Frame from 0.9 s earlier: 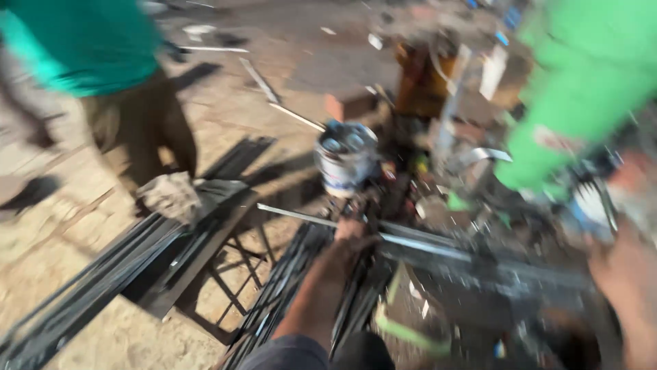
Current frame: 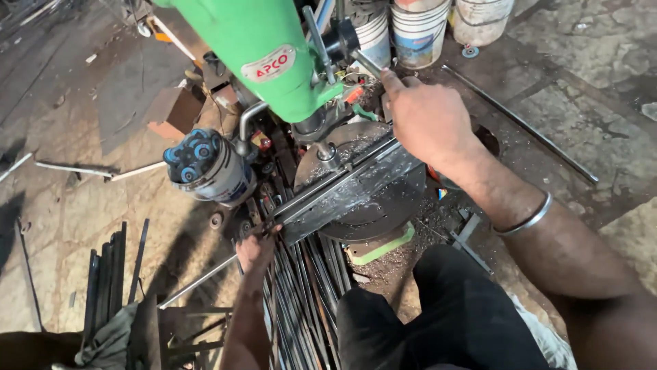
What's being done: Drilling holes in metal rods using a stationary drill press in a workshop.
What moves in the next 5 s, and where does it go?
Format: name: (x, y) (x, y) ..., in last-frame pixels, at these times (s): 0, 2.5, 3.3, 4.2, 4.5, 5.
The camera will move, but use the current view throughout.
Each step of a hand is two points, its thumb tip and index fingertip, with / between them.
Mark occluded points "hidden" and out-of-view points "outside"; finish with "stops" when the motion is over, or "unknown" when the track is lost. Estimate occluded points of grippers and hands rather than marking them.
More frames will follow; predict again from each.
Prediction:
long thin metal rod: (303, 209) (319, 184) (308, 195) (321, 197) stops
drill press feed handle with black grip: (382, 74) hidden (371, 82) (406, 79) (403, 79) (415, 84)
left hand: (279, 229)/(268, 225) (304, 211)/(275, 206) (296, 202)/(266, 200) (292, 221)/(272, 220) (290, 222)/(273, 219) (287, 216)/(274, 216)
right hand: (392, 106)/(389, 75) (306, 217)/(288, 214) (398, 103)/(413, 68) (408, 110)/(417, 78) (407, 111)/(416, 77) (466, 92)/(440, 94)

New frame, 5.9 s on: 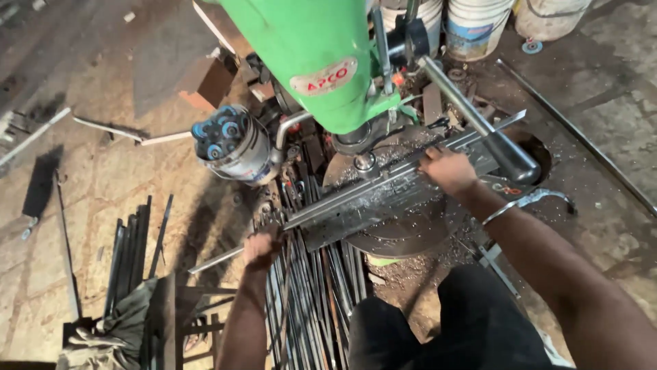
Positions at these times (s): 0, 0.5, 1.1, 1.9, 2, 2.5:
long thin metal rod: (357, 192) (350, 186) (341, 194) (344, 193) (342, 194) (348, 189)
drill press feed handle with black grip: (474, 117) (474, 117) (456, 94) (454, 98) (451, 98) (456, 105)
left hand: (288, 234)/(276, 237) (291, 223)/(284, 216) (292, 222)/(277, 225) (291, 226)/(273, 245) (291, 226)/(274, 242) (290, 223)/(272, 234)
right hand: (422, 171)/(427, 164) (427, 163)/(432, 152) (448, 125)/(461, 61) (456, 129)/(464, 85) (454, 130)/(463, 84) (446, 129)/(466, 129)

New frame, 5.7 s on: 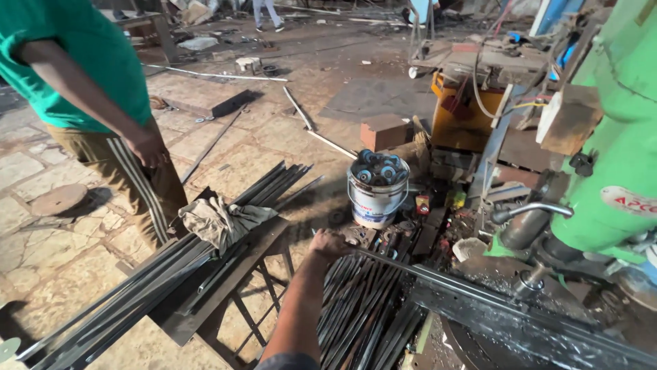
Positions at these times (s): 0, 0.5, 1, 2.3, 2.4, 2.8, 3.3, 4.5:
long thin metal rod: (483, 294) (521, 323) (540, 329) (522, 312) (524, 312) (531, 313) (536, 321) (538, 321)
left hand: (356, 255)/(344, 246) (392, 278)/(374, 272) (409, 284)/(396, 274) (398, 269)/(379, 263) (401, 270)/(382, 262) stops

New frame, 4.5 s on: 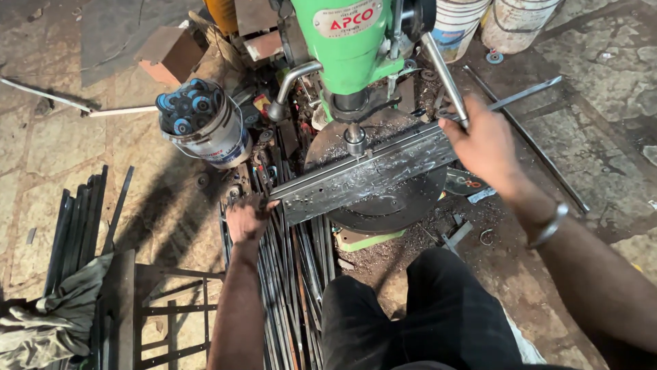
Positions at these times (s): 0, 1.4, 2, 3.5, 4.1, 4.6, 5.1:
long thin metal rod: (395, 148) (399, 142) (408, 144) (409, 150) (403, 151) (427, 140) (432, 127)
drill press feed handle with black grip: (452, 90) (439, 86) (489, 79) (489, 79) (486, 94) (476, 85) (468, 77)
left hand: (274, 199)/(261, 206) (273, 200)/(259, 208) (277, 209)/(251, 226) (274, 213)/(253, 220) (256, 218)/(242, 221) (293, 202)/(276, 196) (296, 197)/(281, 189)
right hand: (442, 121)/(459, 114) (425, 112)/(443, 109) (414, 59)/(423, 62) (404, 74)/(417, 66) (473, 117)/(484, 97) (469, 110)/(478, 83) (462, 133)/(468, 128)

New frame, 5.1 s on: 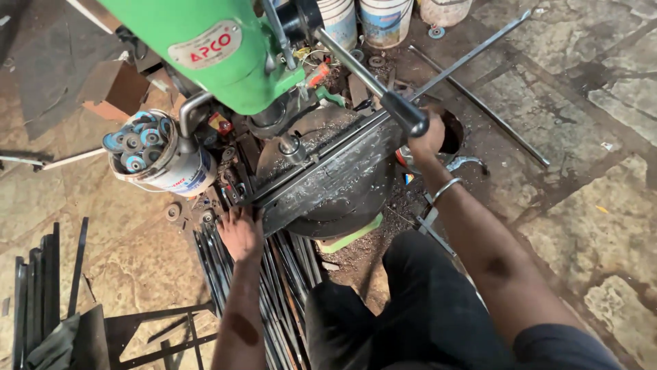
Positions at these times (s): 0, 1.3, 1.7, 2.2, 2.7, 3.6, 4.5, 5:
long thin metal rod: (382, 116) (399, 111) (394, 115) (376, 111) (346, 111) (353, 105) (362, 115) (362, 111)
drill press feed handle with black grip: (370, 82) (370, 82) (370, 82) (370, 82) (370, 82) (317, 45) (322, 51) (326, 55)
left hand: (261, 211)/(245, 205) (268, 201)/(259, 199) (272, 199)/(260, 195) (268, 194)/(257, 190) (263, 193)/(258, 181) (262, 190)/(259, 179) (263, 189)/(261, 186) (266, 196)/(263, 183)
right hand: (415, 116)/(419, 111) (405, 96)/(407, 103) (424, 94)/(427, 96) (453, 80)/(452, 85) (471, 53)/(471, 68) (378, 81)/(388, 69) (360, 67)/(365, 67) (361, 36)/(359, 37)

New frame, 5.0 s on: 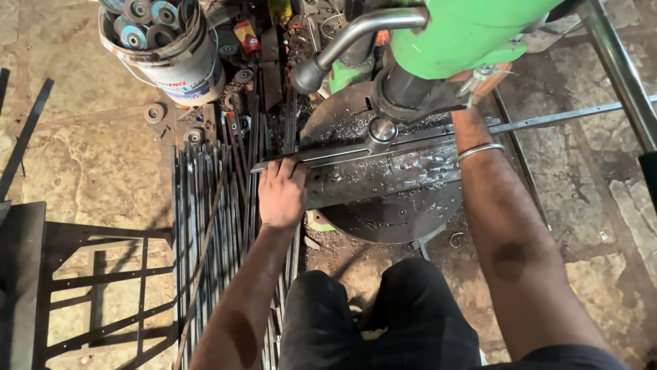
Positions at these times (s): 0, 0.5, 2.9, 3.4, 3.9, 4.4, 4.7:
long thin metal rod: hidden hidden hidden (182, 327) (191, 238) (199, 200) (207, 188)
drill press feed handle with black grip: (628, 92) (628, 92) (628, 92) (628, 92) (628, 92) (593, 131) (611, 138)
left hand: (301, 183)/(302, 167) (300, 181)/(301, 165) (356, 220)/(351, 211) (304, 307)/(284, 289) (255, 225)/(244, 217) (247, 189)/(230, 200) (247, 185)/(228, 183)
right hand: (480, 36)/(475, 35) (474, 35)/(471, 34) (391, 218)/(394, 200) (307, 267)/(323, 246) (463, 254)/(499, 219) (593, 164)/(608, 145) (613, 190)/(628, 162)

